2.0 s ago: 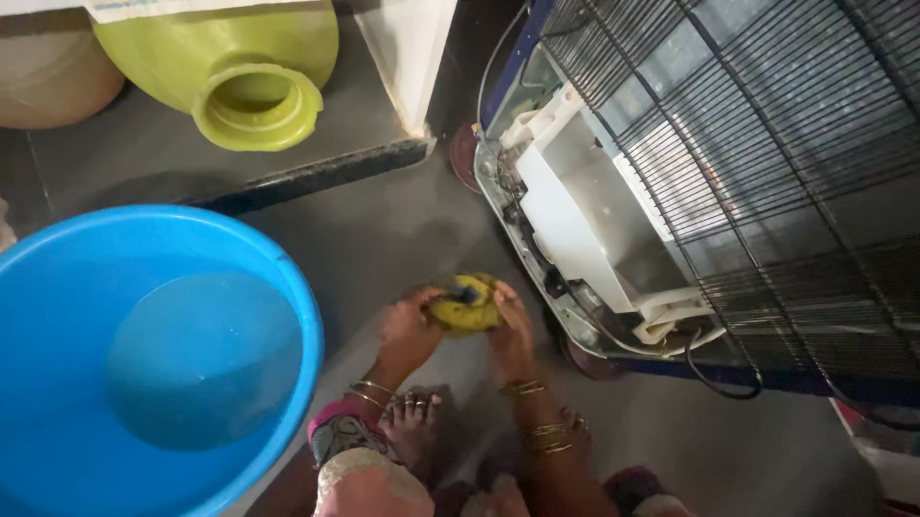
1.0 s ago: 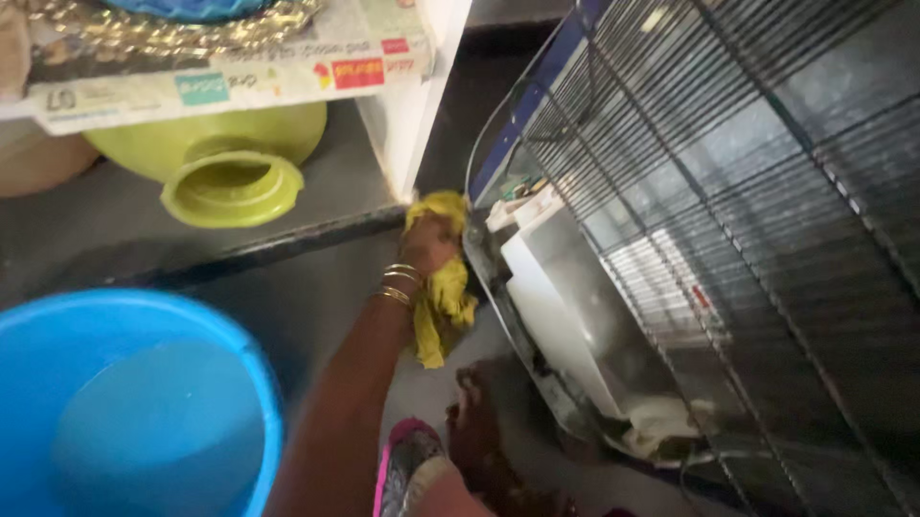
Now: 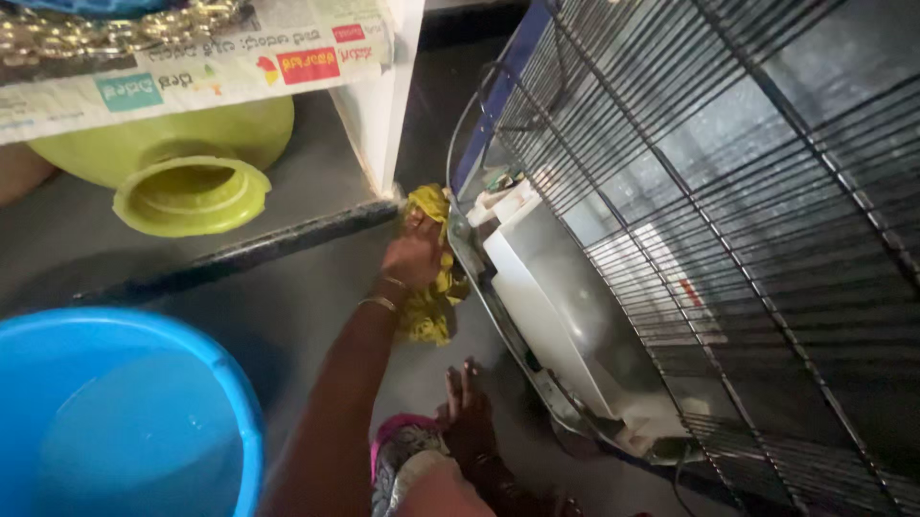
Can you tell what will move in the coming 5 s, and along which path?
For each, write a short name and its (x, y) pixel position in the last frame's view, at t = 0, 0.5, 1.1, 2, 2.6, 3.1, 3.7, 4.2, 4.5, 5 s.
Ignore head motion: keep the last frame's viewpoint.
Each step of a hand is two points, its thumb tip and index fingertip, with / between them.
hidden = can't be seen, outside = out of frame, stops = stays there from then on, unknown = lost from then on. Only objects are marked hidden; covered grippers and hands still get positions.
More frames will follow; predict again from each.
yellow cleaning cloth with blue patch: (437, 277) (438, 283) (440, 283) (461, 365) (449, 366) (449, 368) (456, 380) (442, 361) (440, 374) (434, 350)
blue plastic basin: (86, 445) (86, 445) (86, 445) (86, 445) (86, 445) (86, 445) (86, 445) (86, 445) (86, 445) (33, 439)
left hand: (442, 246)/(440, 221) (443, 260)/(441, 231) (438, 268)/(441, 245) (432, 320)/(439, 308) (437, 333)/(434, 334) (270, 388)/(249, 355) (283, 395)/(255, 361) (297, 387)/(272, 351) (300, 387)/(290, 348) (254, 415)/(231, 353)
right hand: (445, 404)/(455, 370) (443, 421)/(458, 376) (440, 423)/(455, 381) (514, 375)/(508, 369) (469, 355)/(486, 312) (477, 337)/(484, 306) (463, 392)/(463, 391) (465, 313)/(472, 301) (442, 296)/(462, 270) (443, 281)/(452, 264)

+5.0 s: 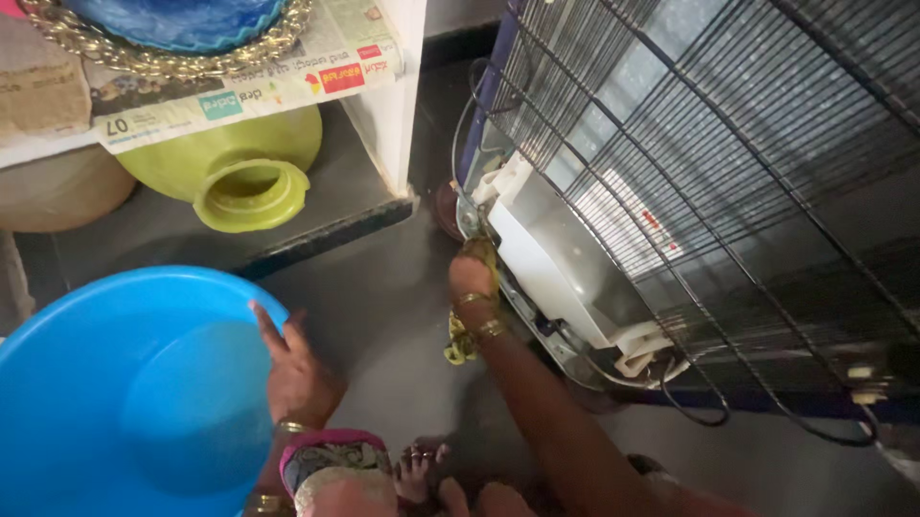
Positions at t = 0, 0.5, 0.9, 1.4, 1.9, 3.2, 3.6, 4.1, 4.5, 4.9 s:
yellow cleaning cloth with blue patch: (460, 327) (453, 305) (454, 307) (441, 295) (448, 302) (453, 316) (439, 356) (445, 349) (466, 368) (512, 378)
blue plastic basin: (141, 409) (145, 400) (146, 404) (161, 397) stops
left hand: (320, 366)/(298, 319) (320, 389)/(310, 330) (322, 390)/(311, 335) (320, 396)/(314, 341) (322, 395)/(316, 341) (232, 472)/(208, 417) outside outside outside outside
right hand: (463, 266)/(470, 250) (455, 259)/(462, 225) (446, 274)/(465, 239) (432, 224)/(457, 200) (435, 258)/(466, 220) (488, 307)/(477, 307) (484, 327)/(462, 335) (468, 364)/(483, 359) (508, 383)/(518, 371) (571, 403)/(580, 385)

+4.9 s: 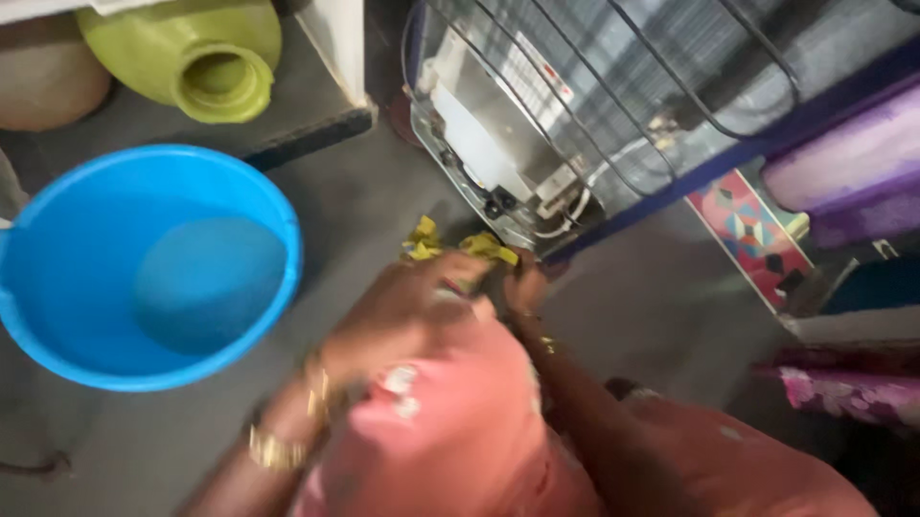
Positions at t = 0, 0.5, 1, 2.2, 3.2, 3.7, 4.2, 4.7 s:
yellow cleaning cloth with blue patch: (457, 247) (438, 264) (464, 274) (490, 286) (485, 261) (481, 278) (486, 271) (488, 279)
left hand: (466, 304)/(473, 281) (367, 258)/(347, 266) (363, 267)/(369, 260) (484, 288)/(481, 275) (473, 284)/(462, 286) (474, 279)/(469, 262) (478, 279)/(474, 254) (479, 272)/(475, 254)
right hand: (507, 263)/(514, 248) (483, 253)/(487, 250) (473, 246)/(463, 242) (495, 229)/(505, 211) (498, 251)/(512, 232) (492, 227)/(509, 207) (494, 233)/(508, 210) (496, 226)/(505, 213)

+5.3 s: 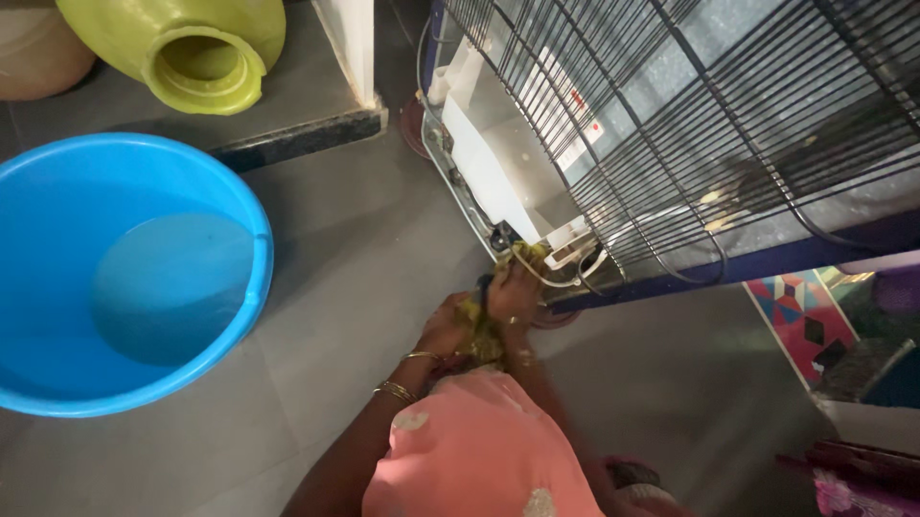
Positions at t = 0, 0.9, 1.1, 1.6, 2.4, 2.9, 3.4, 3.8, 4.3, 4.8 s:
yellow cleaning cloth with blue patch: (484, 319) (482, 321) (484, 319) (478, 322) (483, 320) (487, 317) (461, 290) (446, 287) stops
left hand: (466, 313)/(465, 292) (466, 319)/(459, 293) (464, 320)/(458, 295) (457, 321)/(457, 302) (473, 339)/(464, 310) (465, 348)/(455, 341) (448, 313)/(437, 316) (446, 311)/(436, 312) (440, 307)/(430, 307) (423, 305)/(406, 299)
right hand: (503, 269)/(521, 247) (501, 263)/(526, 249) (500, 263)/(522, 252) (500, 261)/(517, 252) (499, 299)/(505, 269) (505, 312)/(524, 294) (483, 273)/(488, 255) (456, 273)/(485, 238) (443, 274)/(488, 235) (471, 259)/(467, 244)

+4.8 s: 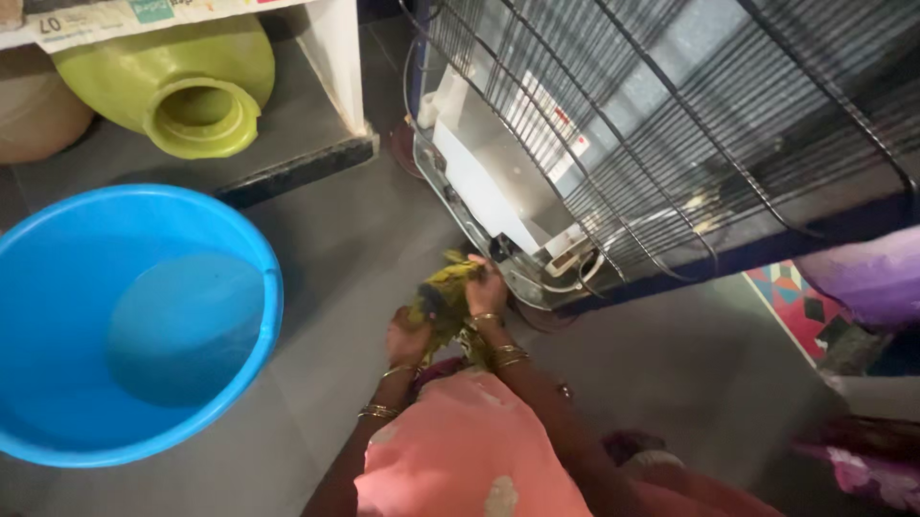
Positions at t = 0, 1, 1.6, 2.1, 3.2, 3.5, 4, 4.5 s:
yellow cleaning cloth with blue patch: (447, 299) (410, 271) (425, 303) (498, 317) (503, 293) (486, 279) (490, 292) (493, 296)
left hand: (431, 316)/(414, 311) (438, 336)/(437, 320) (447, 276)/(442, 263) (498, 317)/(489, 292) (501, 305)/(489, 304) (488, 291)/(478, 274) (473, 310)/(481, 311) (478, 306)/(475, 312)
right hand: (473, 267)/(468, 254) (421, 266)/(426, 241) (475, 304)/(478, 290) (524, 312)/(529, 304) (506, 309)/(523, 293) (497, 273)/(528, 266) (505, 269)/(530, 251) (517, 269)/(534, 260)

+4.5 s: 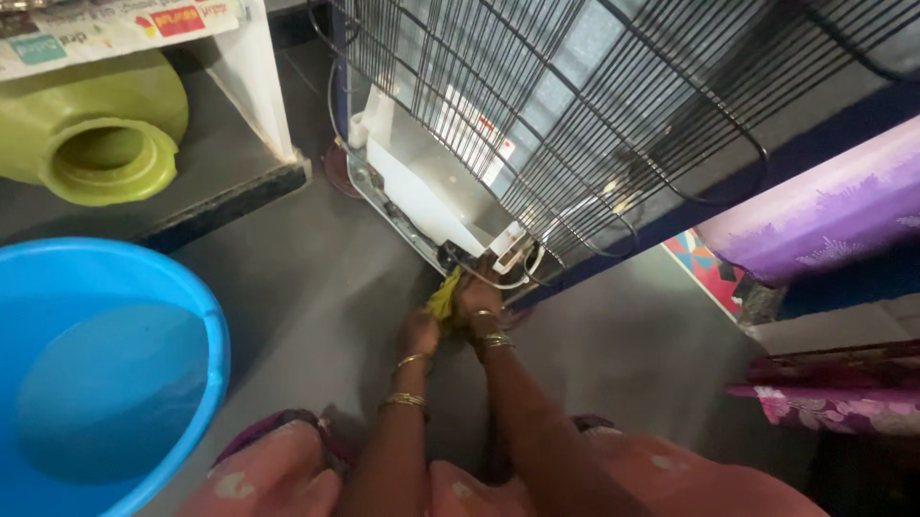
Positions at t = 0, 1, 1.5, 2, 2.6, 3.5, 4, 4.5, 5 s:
yellow cleaning cloth with blue patch: (446, 299) (509, 359) (554, 316) (534, 289) (515, 313) (528, 325) (579, 276) (507, 322) (448, 318)
left hand: (432, 311)/(431, 318) (497, 339)/(486, 343) (507, 342)/(496, 331) (474, 325)/(469, 318) (469, 318)/(464, 323) (455, 331)/(450, 335) (523, 308)/(534, 315) (477, 322)/(470, 331) (388, 298)/(383, 311)
right hand: (464, 269)/(479, 258) (565, 314)/(553, 308) (557, 308)/(563, 280) (504, 311)/(512, 290) (475, 341)/(482, 332) (542, 337)/(544, 329) (597, 272)/(622, 272) (504, 325)/(514, 310) (439, 284)/(425, 274)

